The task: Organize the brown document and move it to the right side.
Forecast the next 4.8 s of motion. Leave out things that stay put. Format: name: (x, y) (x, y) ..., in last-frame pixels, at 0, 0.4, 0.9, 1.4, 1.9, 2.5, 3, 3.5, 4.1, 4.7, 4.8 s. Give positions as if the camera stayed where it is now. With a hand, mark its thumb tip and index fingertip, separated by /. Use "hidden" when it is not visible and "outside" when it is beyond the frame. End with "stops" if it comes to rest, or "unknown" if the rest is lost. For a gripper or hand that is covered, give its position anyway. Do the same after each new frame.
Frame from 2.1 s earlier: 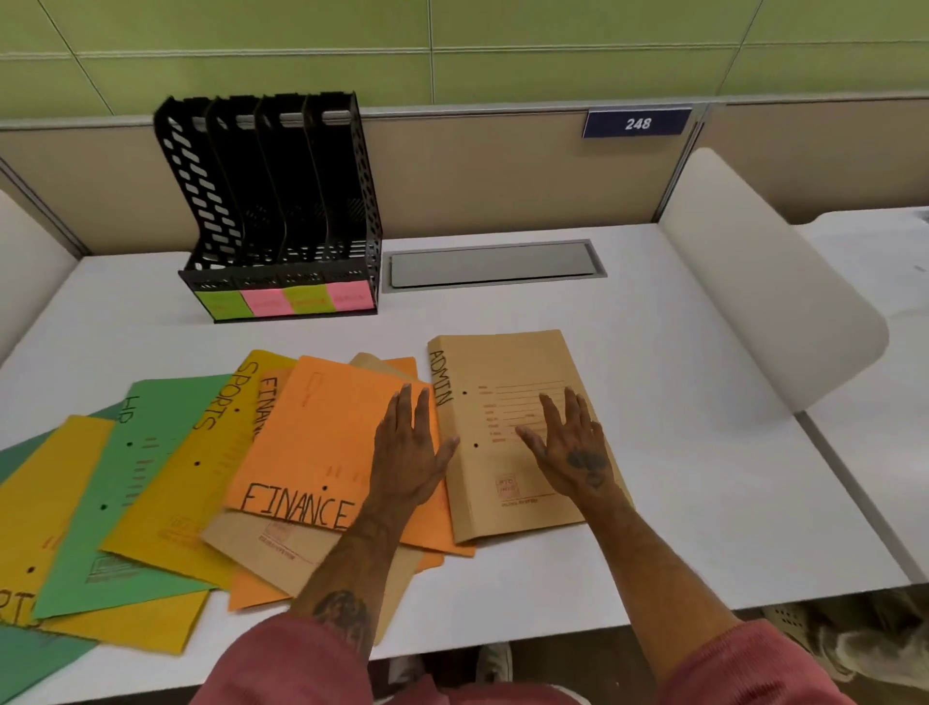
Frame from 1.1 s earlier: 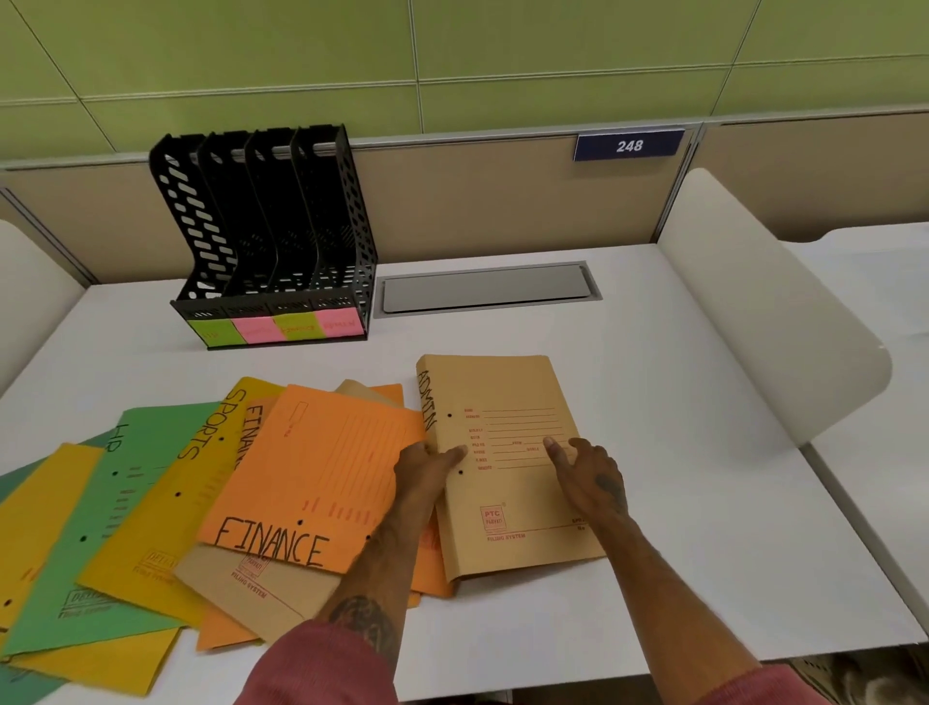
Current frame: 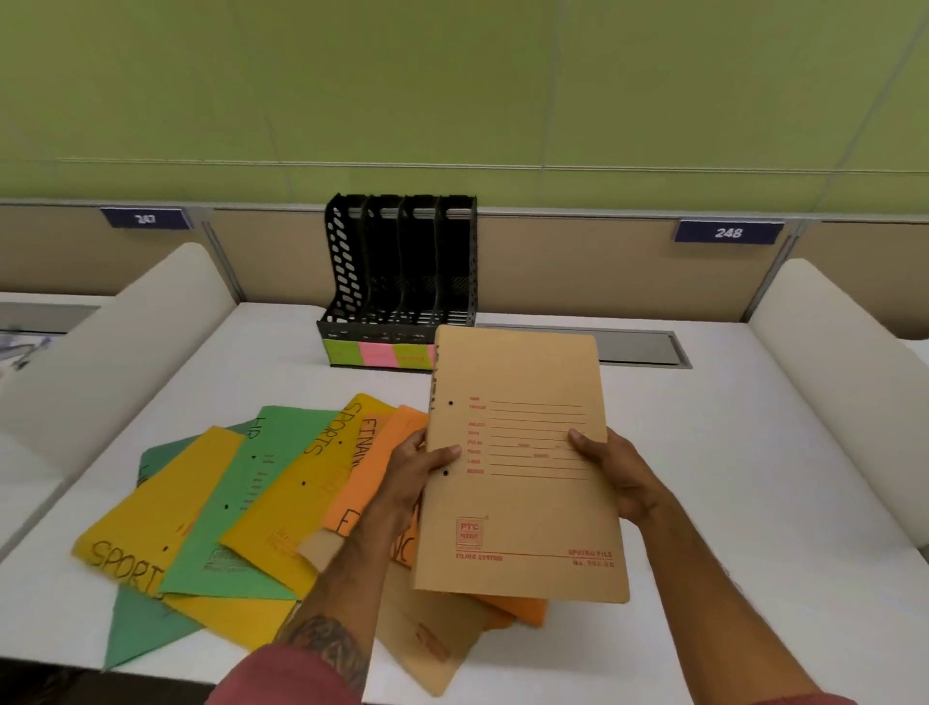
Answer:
brown ADMIN folder: (520, 458) (549, 494) (575, 482) (575, 464) (584, 476) (583, 474) (586, 486) (619, 499) (650, 493) (651, 468) (642, 466)
brown ADMIN folder: (421, 618) (421, 618) (421, 618) (421, 618) (421, 618) (421, 618) (421, 618) (450, 535) (477, 503) (437, 397) (465, 418)
orange FINANCE folder: (389, 487) (389, 487) (431, 498) (405, 467) (428, 461) (283, 474) (300, 497) (276, 489) stops
left hand: (462, 451)/(454, 432) (356, 485)/(329, 482) (368, 525)/(331, 509) (352, 481)/(334, 479) (397, 483)/(361, 498) (209, 428)/(213, 422) (269, 455)/(227, 455) (445, 508)/(397, 461) (431, 429)/(426, 439) (352, 342)/(367, 352) (382, 356)/(397, 365)
right hand: (568, 435)/(562, 429) (602, 472)/(592, 464) (630, 461)/(621, 456) (626, 450)/(616, 444) (637, 461)/(628, 455) (638, 462)/(629, 454) (638, 472)/(631, 467) (674, 487)/(662, 479) (711, 482)/(697, 474) (707, 447)/(695, 441) (682, 444)/(671, 438)

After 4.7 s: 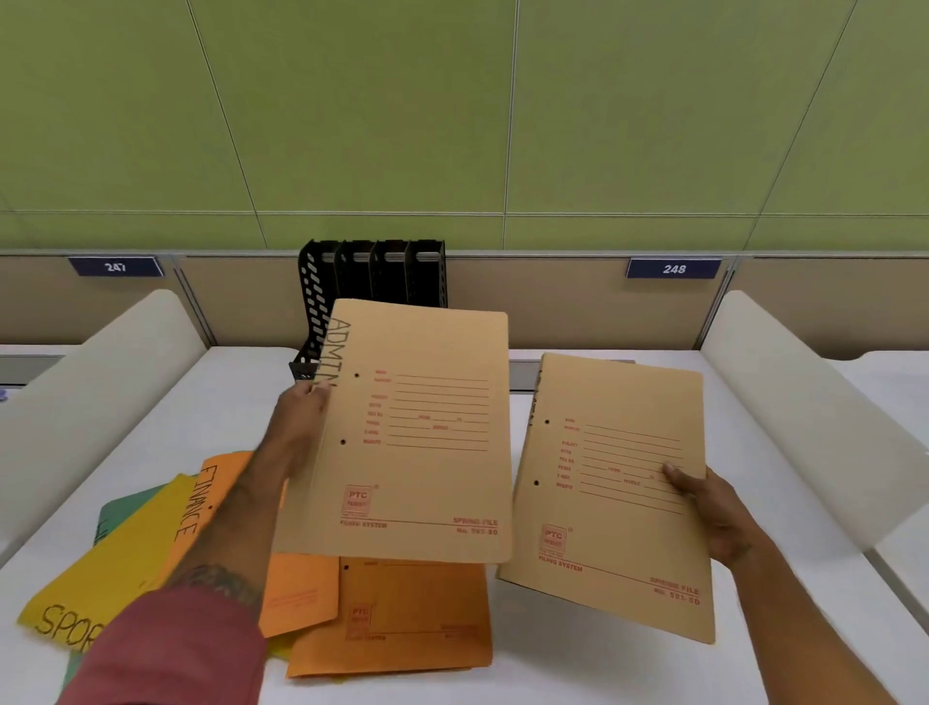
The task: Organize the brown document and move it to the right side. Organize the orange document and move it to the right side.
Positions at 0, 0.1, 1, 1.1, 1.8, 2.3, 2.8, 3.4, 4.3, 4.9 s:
brown ADMIN folder: (406, 430) (433, 449) (524, 512) (533, 515) (715, 547) (731, 554) stops
left hand: (324, 382)/(339, 391) (354, 394)/(368, 402) (448, 451)/(459, 453) (458, 453)/(469, 455) (632, 498)/(633, 502) (656, 502)/(650, 507) (659, 506)/(643, 511) (601, 516)/(558, 471) (306, 579)/(258, 538) (231, 551)/(184, 522)
right hand: (662, 467)/(653, 462) (639, 466)/(631, 460) (609, 463)/(579, 478) (604, 476)/(586, 484) (761, 502)/(758, 497) (778, 518)/(774, 519) (784, 522)/(782, 530) (695, 485)/(712, 456) (422, 529)/(446, 492) (284, 539)/(309, 491)

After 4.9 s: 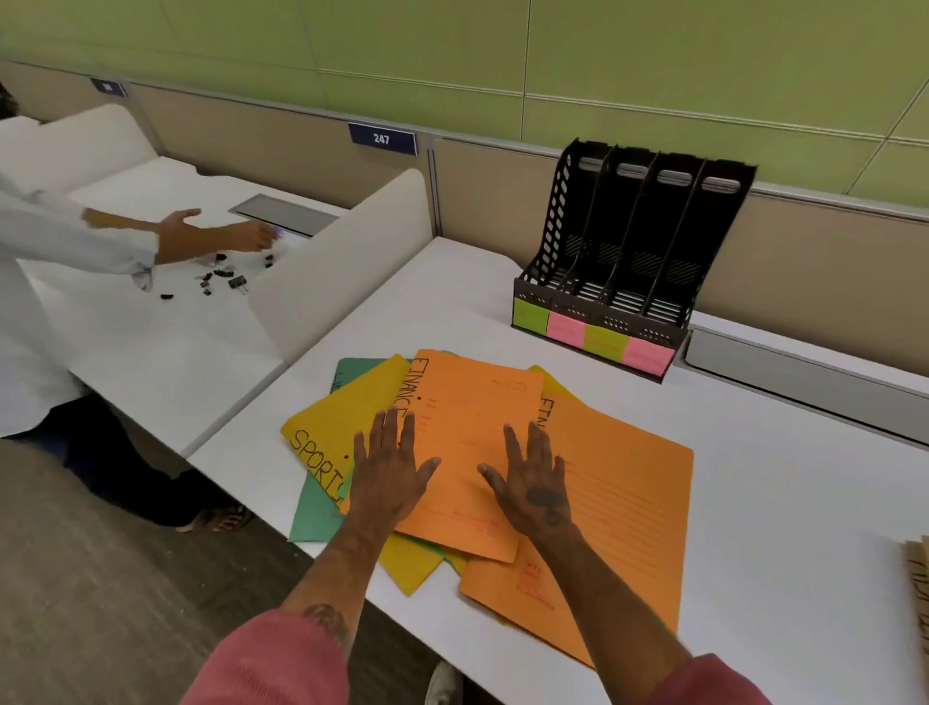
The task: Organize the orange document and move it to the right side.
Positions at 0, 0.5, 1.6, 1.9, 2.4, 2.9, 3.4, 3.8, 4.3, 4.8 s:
orange FINANCE folder: (457, 443) (457, 443) (577, 503) (582, 525) (592, 524) (631, 528) (727, 594) (750, 615) (763, 620) (762, 603)
orange FINANCE folder: (598, 516) (598, 516) (598, 516) (576, 662) (563, 651) (587, 660) outside outside outside hidden
left hand: (437, 456)/(404, 411) (421, 436)/(383, 412) (538, 467)/(520, 435) (548, 487)/(521, 453) (550, 475)/(537, 443) (583, 482)/(570, 424) (665, 538)/(652, 462) (680, 560)/(695, 510) (695, 570)/(676, 499) (689, 524)/(653, 464)
right hand: (483, 465)/(512, 425) (474, 449)/(511, 424) (641, 492)/(667, 493) (643, 533)/(681, 524) (652, 530)/(695, 521) (718, 532)/(752, 537) (835, 632)/(860, 597) (870, 649)/(872, 627) (883, 647)/(921, 630) (845, 574)/(905, 559)

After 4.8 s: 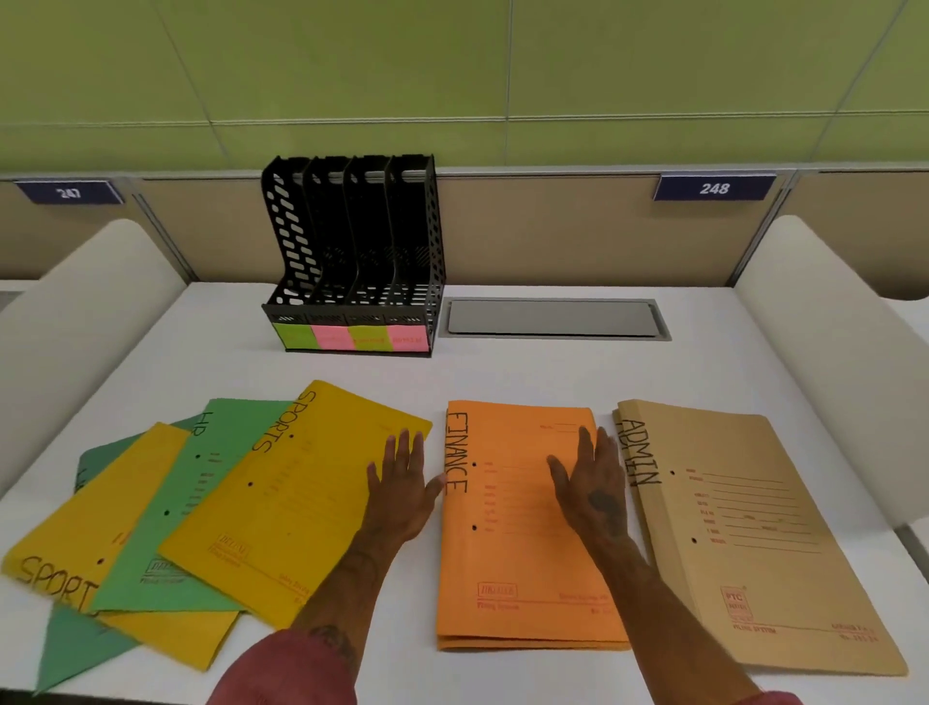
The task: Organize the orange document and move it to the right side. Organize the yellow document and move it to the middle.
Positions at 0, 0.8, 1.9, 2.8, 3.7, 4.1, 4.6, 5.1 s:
yellow SPORTS folder: (302, 497) (302, 497) (302, 497) (361, 506) (306, 433) (331, 435) (332, 434) (336, 429)
yellow SPORTS folder: (94, 523) (94, 523) (94, 523) (94, 523) (94, 523) (130, 534) (81, 486) outside
left hand: (445, 470)/(412, 432) (338, 492)/(303, 442) (228, 492)/(229, 446) (256, 495)/(247, 468) (58, 465)/(81, 471) (61, 554)/(23, 595) outside outside
right hand: (554, 456)/(589, 427) (439, 459)/(474, 413) (298, 507)/(355, 473) (305, 526)/(352, 490) (239, 433)/(253, 422) (267, 436)/(285, 423) (266, 437)/(286, 423) (271, 430)/(293, 418)

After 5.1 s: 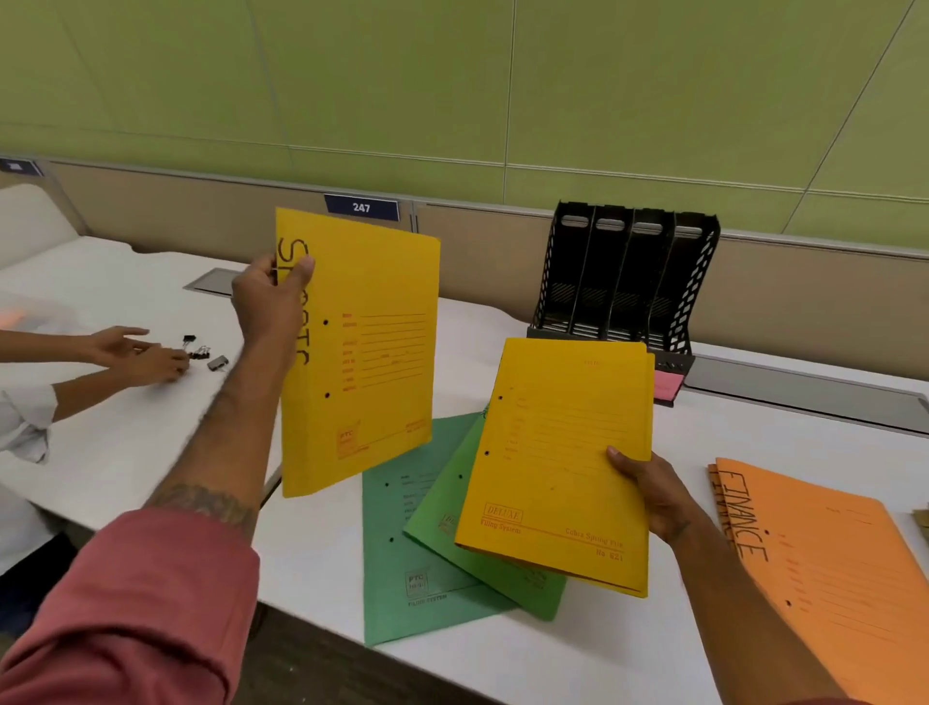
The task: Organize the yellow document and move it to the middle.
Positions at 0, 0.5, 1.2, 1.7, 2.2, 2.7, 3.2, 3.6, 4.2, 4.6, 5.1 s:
yellow SPORTS folder: (563, 458) (622, 472) (682, 436) hidden hidden hidden hidden hidden hidden hidden hidden
yellow SPORTS folder: (359, 349) (496, 406) (578, 474) (619, 486) (677, 505) (657, 502) (633, 517) (626, 538) (629, 543) (629, 542) (628, 534)
bright green HR folder: (457, 523) (457, 523) (457, 523) (457, 523) (511, 488) (445, 492) (423, 488) stops
left hand: (311, 255)/(305, 265) (442, 282)/(439, 275) (516, 364)/(520, 355) (542, 375)/(543, 384) (493, 517)/(440, 474) (414, 528)/(368, 504) (502, 469)/(478, 458) (569, 499)/(559, 494) (572, 509)/(551, 504) (572, 510)/(542, 494) (568, 491)/(536, 440)
right hand: (611, 451)/(609, 442) (615, 444)/(603, 440) (685, 459)/(643, 459) (685, 496)/(675, 478) (744, 524)/(733, 505) (721, 514)/(711, 496) (697, 527)/(689, 509) (680, 540)/(682, 521) (686, 555)/(724, 536) (689, 557)/(710, 549) (652, 499)/(697, 469)

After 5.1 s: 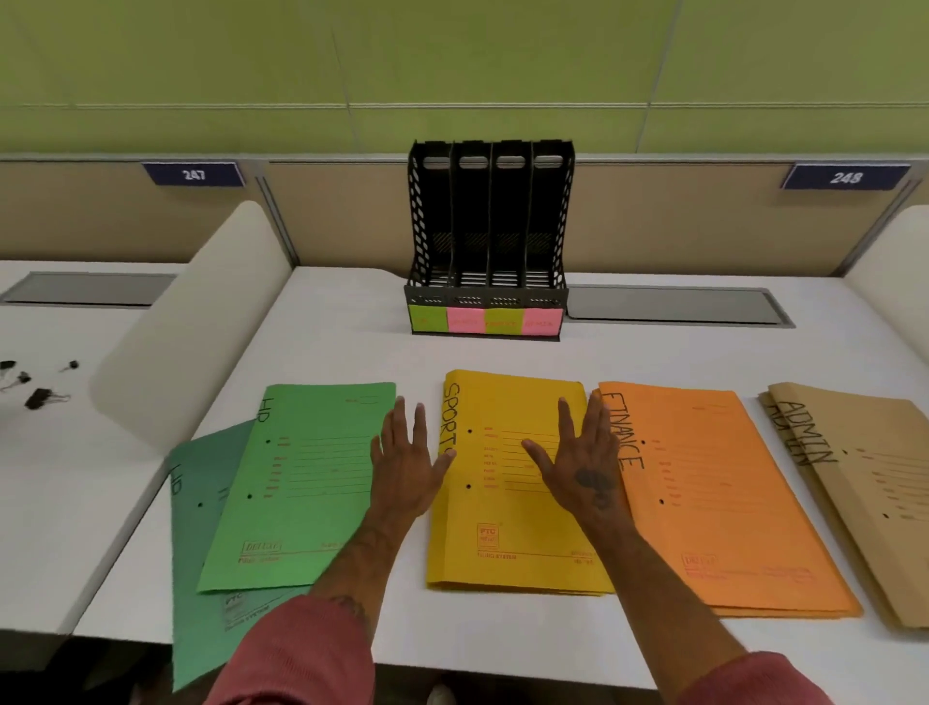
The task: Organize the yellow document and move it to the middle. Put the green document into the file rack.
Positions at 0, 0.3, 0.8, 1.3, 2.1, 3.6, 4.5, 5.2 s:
bright green HR folder: (308, 480) (308, 480) (308, 480) (309, 481) (264, 514) (343, 464) (346, 455) (350, 450)
dark green HR folder: (203, 538) (203, 538) (203, 538) (203, 538) (195, 653) (296, 572) (318, 555) (272, 541)
left hand: (452, 449)/(414, 405) (380, 456)/(341, 411) (276, 467)/(246, 429) (267, 469)/(249, 458) (202, 521)/(190, 513) (285, 415)/(289, 399) (310, 439)/(290, 439) (306, 432)/(304, 418)
right hand: (528, 439)/(568, 399) (463, 435)/(498, 389) (338, 453)/(378, 415) (345, 475)/(384, 445) (306, 479)/(335, 459) (409, 459)/(417, 436) (401, 458)/(420, 435) (409, 463)/(423, 438)

